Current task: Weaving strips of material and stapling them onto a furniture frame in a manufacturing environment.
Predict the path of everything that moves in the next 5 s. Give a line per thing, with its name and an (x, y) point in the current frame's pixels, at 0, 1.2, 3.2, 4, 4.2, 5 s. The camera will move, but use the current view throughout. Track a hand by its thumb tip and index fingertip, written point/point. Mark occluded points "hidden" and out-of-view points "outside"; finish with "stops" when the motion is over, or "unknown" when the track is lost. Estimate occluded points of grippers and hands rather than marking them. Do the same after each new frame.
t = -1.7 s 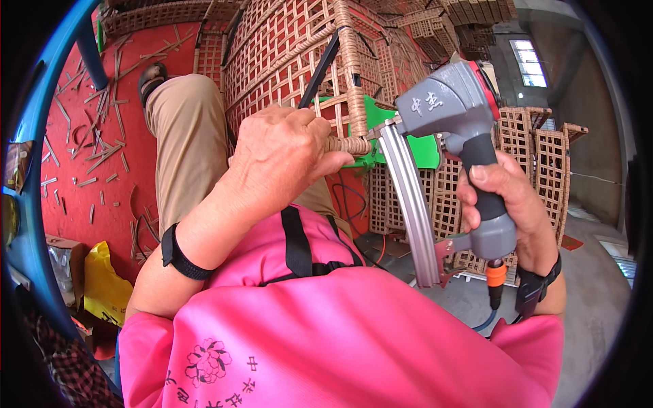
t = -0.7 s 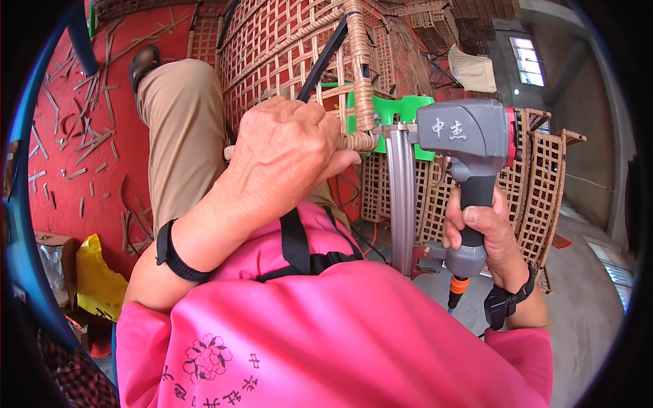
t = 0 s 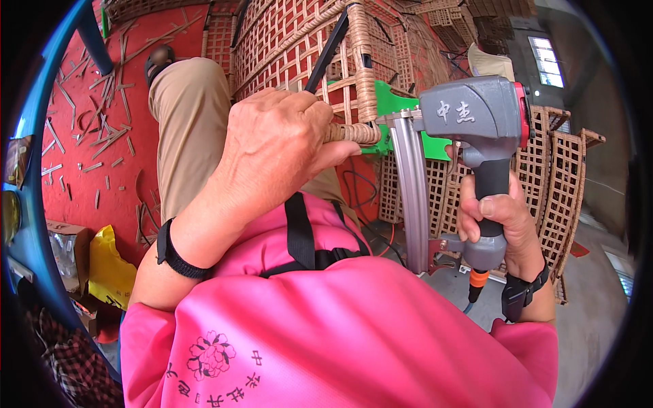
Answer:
grey pneumatic staple gun: (480, 151) (479, 152) (373, 102) (396, 98) (396, 105) (396, 105)
woven wicker furniture frame: (301, 51) (309, 52) (361, 38) outside outside (365, 49)
left hand: (353, 151)/(311, 131) (352, 151)/(313, 129) (335, 153)/(335, 123) (357, 164)/(347, 141) (367, 157)/(342, 143) (313, 239)/(285, 230)
right hand: (482, 203)/(462, 176) (475, 208)/(447, 164) (358, 111)/(374, 105) (377, 84)/(391, 86) (362, 35)/(368, 30) outside

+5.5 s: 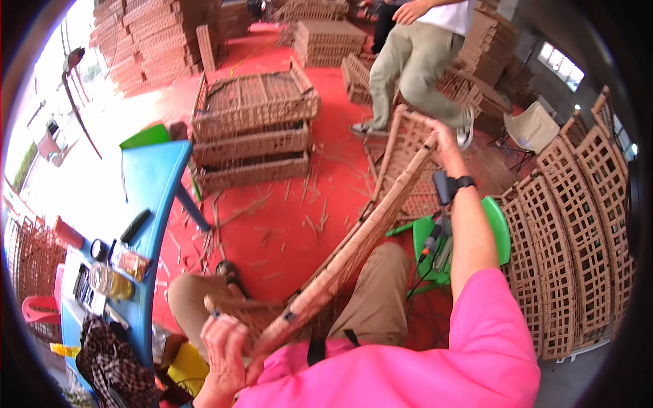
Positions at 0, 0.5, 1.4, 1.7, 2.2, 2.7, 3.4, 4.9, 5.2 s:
woven wicker furniture frame: (352, 245) (338, 260) (322, 236) (286, 236) (278, 260) (296, 269) (277, 234) (278, 238) (278, 241)
pointed metal blade tool: hidden hidden hidden hidden hidden hidden hidden (471, 259) (421, 275)
left hand: (268, 359)/(249, 336) (251, 312)/(244, 307) (227, 187)/(211, 184) (218, 154)/(210, 151) (250, 201)/(235, 193) (281, 200)/(278, 196) (261, 170)/(257, 163) (259, 167)/(257, 171) (257, 225)/(251, 214)
right hand: (428, 119)/(424, 122) (452, 142)/(446, 144) (459, 229)/(462, 222) (397, 307)/(415, 272) (396, 259)/(372, 274) (401, 283)/(361, 276) (354, 243)/(340, 235) (469, 272)/(469, 269) (421, 266)/(412, 246)

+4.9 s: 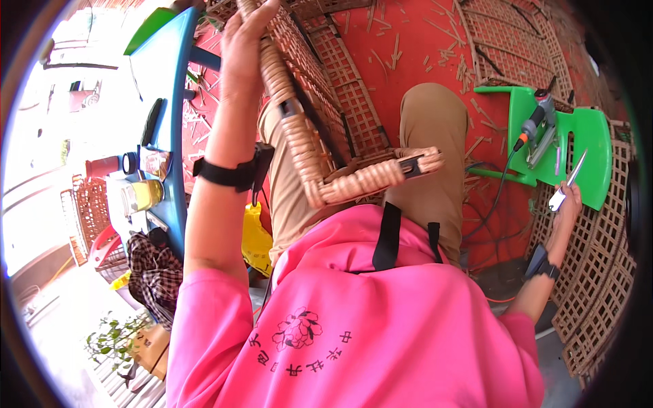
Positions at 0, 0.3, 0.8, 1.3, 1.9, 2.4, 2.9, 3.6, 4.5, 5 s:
woven wicker furniture frame: (311, 97) (300, 109) (286, 100) (282, 97) (287, 96) (279, 104) (284, 99) (280, 100) (283, 97) (285, 98)
pointed metal blade tool: (568, 181) (522, 218) (385, 203) (376, 192) (365, 192) (357, 192) (362, 195) (351, 204) (361, 185) (353, 203)
left hand: (262, 5)/(268, 10) (258, 92)/(256, 73) (347, 207)/(316, 180) (343, 201)/(318, 186) (345, 198)/(323, 198) (335, 201)/(313, 205) (343, 196)/(321, 203) (341, 199)/(319, 204) (345, 196)/(322, 202) (346, 200)/(323, 203)
right hand: (562, 195)/(562, 191) (528, 207)/(524, 158) (429, 251)/(394, 214) (435, 237)/(392, 205) (425, 229)/(367, 199) (408, 233)/(357, 201) (403, 237)/(366, 199) (386, 254)/(355, 213) (420, 217)/(361, 187) (391, 254)/(355, 204)

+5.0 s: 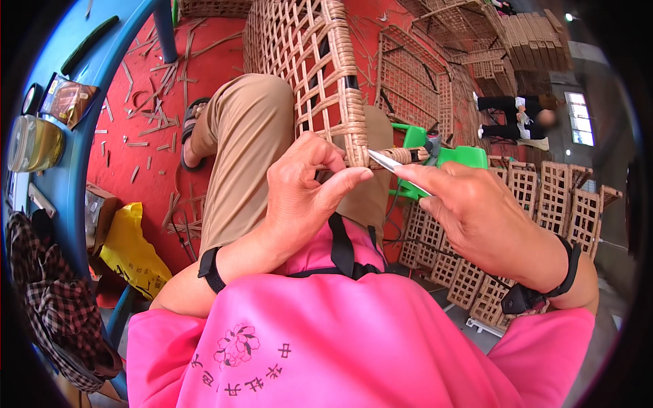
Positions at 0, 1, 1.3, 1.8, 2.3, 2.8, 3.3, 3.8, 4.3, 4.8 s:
woven wicker furniture frame: (308, 69) (313, 58) (314, 58) (320, 60) (322, 64) (317, 63) (316, 63) (317, 63) (314, 63) (313, 67)
pointed metal blade tool: (396, 169) (384, 175) (383, 176) (388, 180) (403, 178) (403, 168) (401, 169) (403, 165) (397, 174) (403, 170)
left hand: (359, 174)/(333, 176) (360, 168)/(341, 167) (364, 168)/(353, 154) (362, 171)/(360, 158) (364, 180)/(360, 170) stops
right hand: (431, 203)/(404, 168) (388, 206)/(385, 171) (385, 209)/(384, 176) (386, 205)/(391, 182) (410, 204)/(412, 171) (427, 194)/(415, 162) (424, 197)/(409, 165) (432, 190)/(416, 159) (417, 205)/(406, 167) (428, 202)/(411, 165)

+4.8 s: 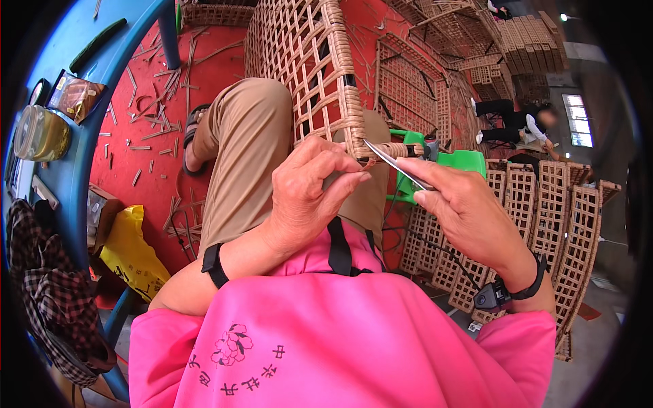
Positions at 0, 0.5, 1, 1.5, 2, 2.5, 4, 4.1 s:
right hand: (422, 194)/(404, 159) (424, 188)/(405, 159) (406, 199)/(391, 164) (415, 195)/(400, 160) (416, 202)/(401, 166) (418, 200)/(402, 164) (405, 199)/(395, 165) (403, 201)/(394, 166)

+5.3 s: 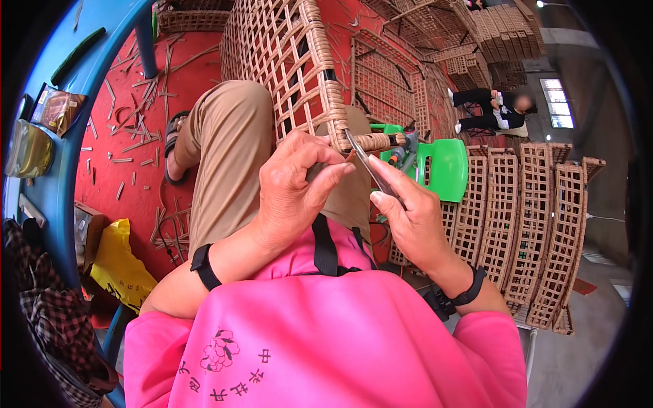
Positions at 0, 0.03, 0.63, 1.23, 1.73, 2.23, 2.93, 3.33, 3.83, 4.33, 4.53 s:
woven wicker furniture frame: (286, 65) (285, 65) (288, 67) (289, 68) (289, 69) (290, 65) (321, 77) (323, 74) (331, 66) (332, 86) (328, 87)
pointed metal blade tool: (371, 169) (371, 169) (368, 164) (373, 168) (369, 168) (425, 135) (401, 163) (374, 174) (395, 196) (419, 169) hidden
left hand: (344, 168)/(335, 162) (344, 168)/(335, 162) (343, 166)/(336, 162) (344, 169)/(336, 165) (343, 169)/(335, 165) (342, 166)/(334, 163) (337, 183)/(339, 180) (316, 174)/(316, 166) (290, 183)/(291, 176) (328, 188)/(327, 194) (322, 184)/(323, 192)
right hand: (374, 196)/(372, 161) (374, 196)/(372, 161) (372, 207)/(369, 171) (381, 196)/(375, 160) (371, 197)/(369, 164) (426, 133)/(420, 115) (397, 164)/(391, 150) (373, 176)/(373, 163) (389, 195)/(391, 191) (412, 170)/(417, 166) (426, 166)/(423, 148)

